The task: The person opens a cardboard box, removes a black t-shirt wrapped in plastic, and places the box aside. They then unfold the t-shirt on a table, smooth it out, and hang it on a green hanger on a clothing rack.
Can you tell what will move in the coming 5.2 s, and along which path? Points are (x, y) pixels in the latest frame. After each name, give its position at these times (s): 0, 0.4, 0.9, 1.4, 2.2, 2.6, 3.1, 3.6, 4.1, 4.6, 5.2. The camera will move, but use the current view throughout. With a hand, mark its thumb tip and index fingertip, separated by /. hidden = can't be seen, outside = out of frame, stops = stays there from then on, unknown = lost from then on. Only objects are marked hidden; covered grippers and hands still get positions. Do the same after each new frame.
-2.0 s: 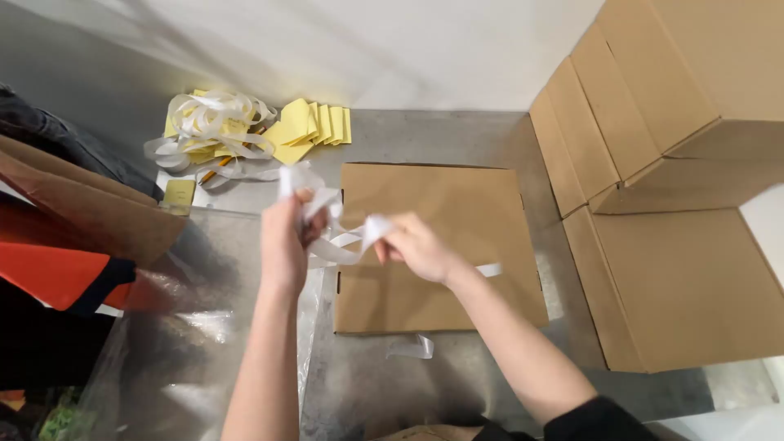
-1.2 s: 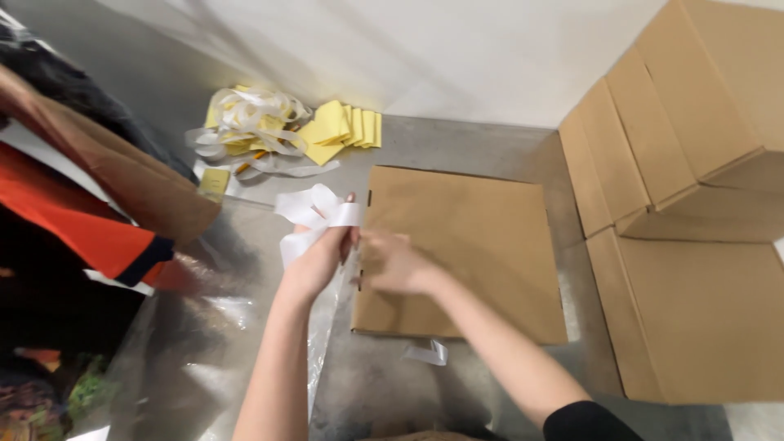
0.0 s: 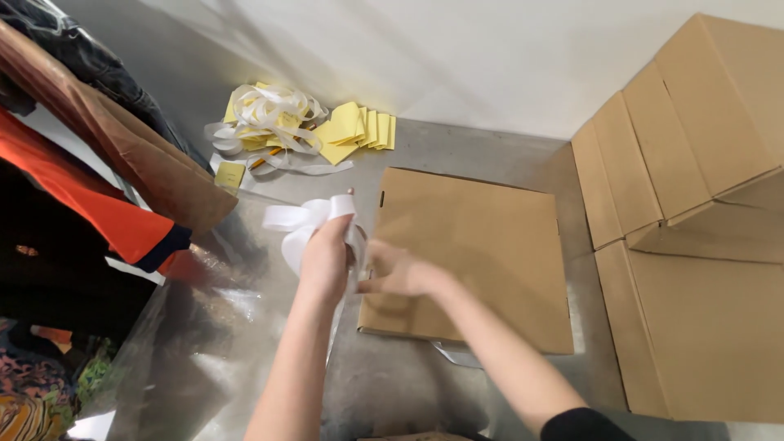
white ribbon: (312, 223) (303, 235) (359, 224) (340, 225) (357, 231) (318, 213) (259, 24) (293, 115) hidden hidden hidden
cardboard box: (468, 255) (468, 255) (468, 255) (468, 255) (468, 255) (468, 255) (468, 255) (468, 255) (473, 262) (481, 239) (510, 222)
left hand: (356, 212)/(360, 229) (302, 215)/(308, 220) (336, 224)/(337, 231) (308, 215)/(338, 209) (347, 223)/(350, 225) (329, 191)/(334, 214) (275, 11)/(283, 12) (336, 142)/(319, 143) (405, 226)/(380, 228) (396, 210)/(385, 203) (358, 180)/(380, 164)
right hand: (345, 291)/(349, 255) (374, 221)/(392, 254) (410, 203)/(409, 209) (384, 231)/(381, 235) (356, 270)/(368, 263) (367, 254)/(350, 224) (435, 219)/(420, 215) (507, 230)/(504, 217) (535, 243)/(552, 255) (554, 233)/(567, 231) (640, 234)/(602, 212)

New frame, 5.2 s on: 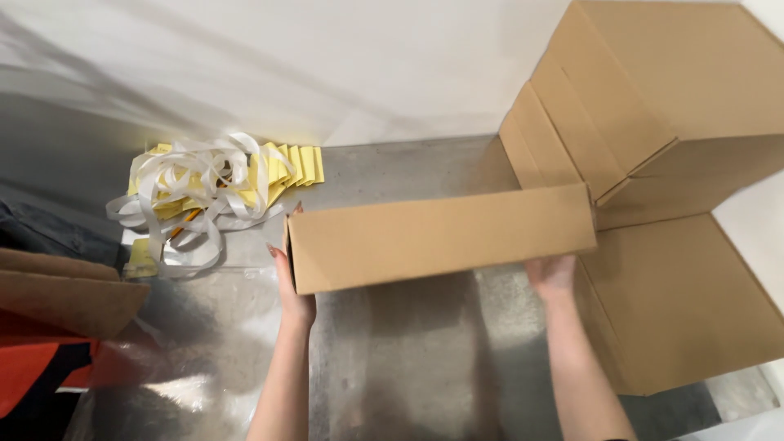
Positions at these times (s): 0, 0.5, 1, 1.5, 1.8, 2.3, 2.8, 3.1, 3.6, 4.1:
cardboard box: (439, 239) (434, 319) (415, 273) (414, 274) (416, 273) (419, 286) (441, 299) (429, 233) (422, 183) (418, 172)
left hand: (269, 235)/(295, 209) (331, 328)/(309, 298) (340, 298)/(315, 278) (341, 345)/(319, 329) (339, 345)/(322, 335) (345, 357)/(322, 378) (296, 296)/(314, 287) (336, 209)/(288, 161) (319, 158)/(305, 142) (315, 150)/(315, 151)
right hand: (565, 221)/(528, 205) (548, 302)/(540, 270) (503, 290)/(518, 267) (512, 322)/(520, 314) (511, 319)/(522, 311) (511, 326)/(533, 331) (705, 253)/(635, 213) (523, 204)/(584, 176) (492, 149)/(529, 120) (511, 137)/(513, 151)

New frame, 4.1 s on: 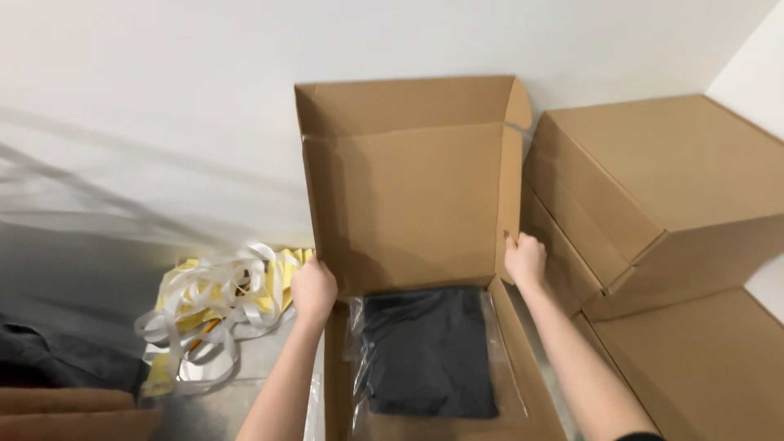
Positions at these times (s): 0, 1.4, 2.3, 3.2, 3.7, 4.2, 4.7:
cardboard box: (419, 276) (450, 264) (450, 264) (450, 264) (450, 264) (438, 258) (444, 266)
black t-shirt in plastic bag: (429, 352) (451, 309) (457, 324) outside outside hidden hidden
left hand: (319, 263)/(320, 263) (404, 299)/(376, 293) (382, 307)/(386, 310) outside outside (363, 215)/(327, 212) (350, 254)/(351, 260)
right hand: (507, 234)/(512, 246) (487, 301)/(517, 288) (507, 295)/(516, 280) outside/(295, 426) (358, 395)/(349, 368) (529, 203)/(567, 189) (536, 228)/(537, 229)

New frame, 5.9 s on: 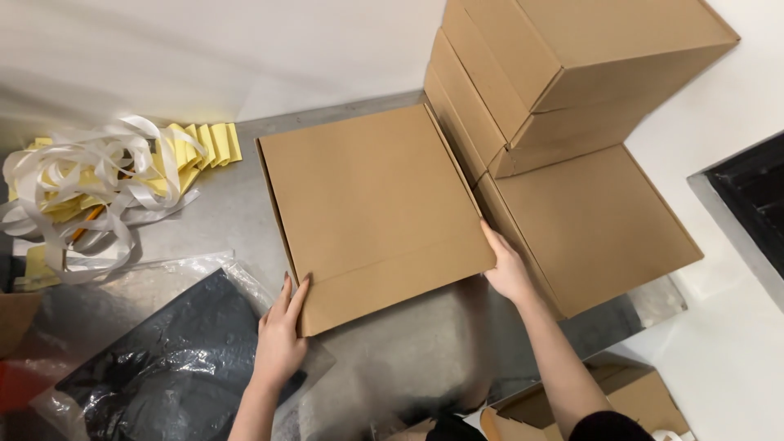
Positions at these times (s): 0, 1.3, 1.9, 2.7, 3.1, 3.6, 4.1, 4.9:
cardboard box: (371, 214) (366, 127) (364, 120) (360, 122) (359, 126) (373, 192) (354, 227) (349, 231)
left hand: (296, 332)/(306, 278) (175, 108)/(192, 142) (157, 96)/(182, 138) (182, 52)/(202, 105) (193, 86)/(171, 90) (266, 237)/(199, 188) (302, 301)/(267, 292) (312, 258)/(276, 235)
right hand: (489, 269)/(482, 220) (501, 63)/(526, 98) (498, 52)/(522, 86) (503, 46)/(487, 68) (494, 60)/(493, 45) (500, 184)/(522, 134) (461, 245)/(476, 235) (409, 224)/(427, 198)

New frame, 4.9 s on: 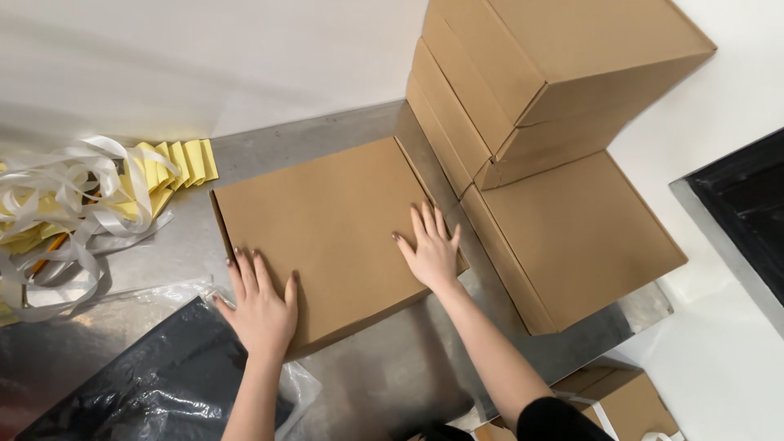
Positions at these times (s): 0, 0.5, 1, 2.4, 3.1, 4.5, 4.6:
cardboard box: (333, 243) (333, 247) (340, 254) (335, 265) (320, 293) outside outside
left hand: (295, 276)/(256, 254) (276, 308)/(229, 295) (275, 314)/(265, 308) (273, 317)/(269, 316) (213, 332)/(204, 312) (636, 3)/outside (639, 2)/outside
right hand: (395, 236)/(412, 208) (413, 253)/(444, 224) (478, 259)/(499, 240) (425, 253)/(449, 223) (466, 220)/(482, 193) (658, 36)/(731, 4) (657, 29)/outside

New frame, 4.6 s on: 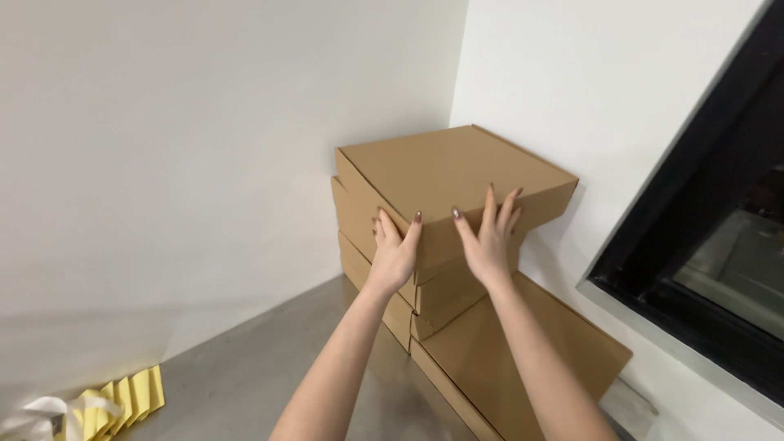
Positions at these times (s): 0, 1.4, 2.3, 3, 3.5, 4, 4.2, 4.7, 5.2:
cardboard box: (453, 184) hidden (285, 295) stops
left hand: (420, 212)/(378, 211) outside outside outside outside outside outside outside outside
right hand: (455, 213)/(490, 186) outside outside/(359, 435) outside outside outside outside outside outside

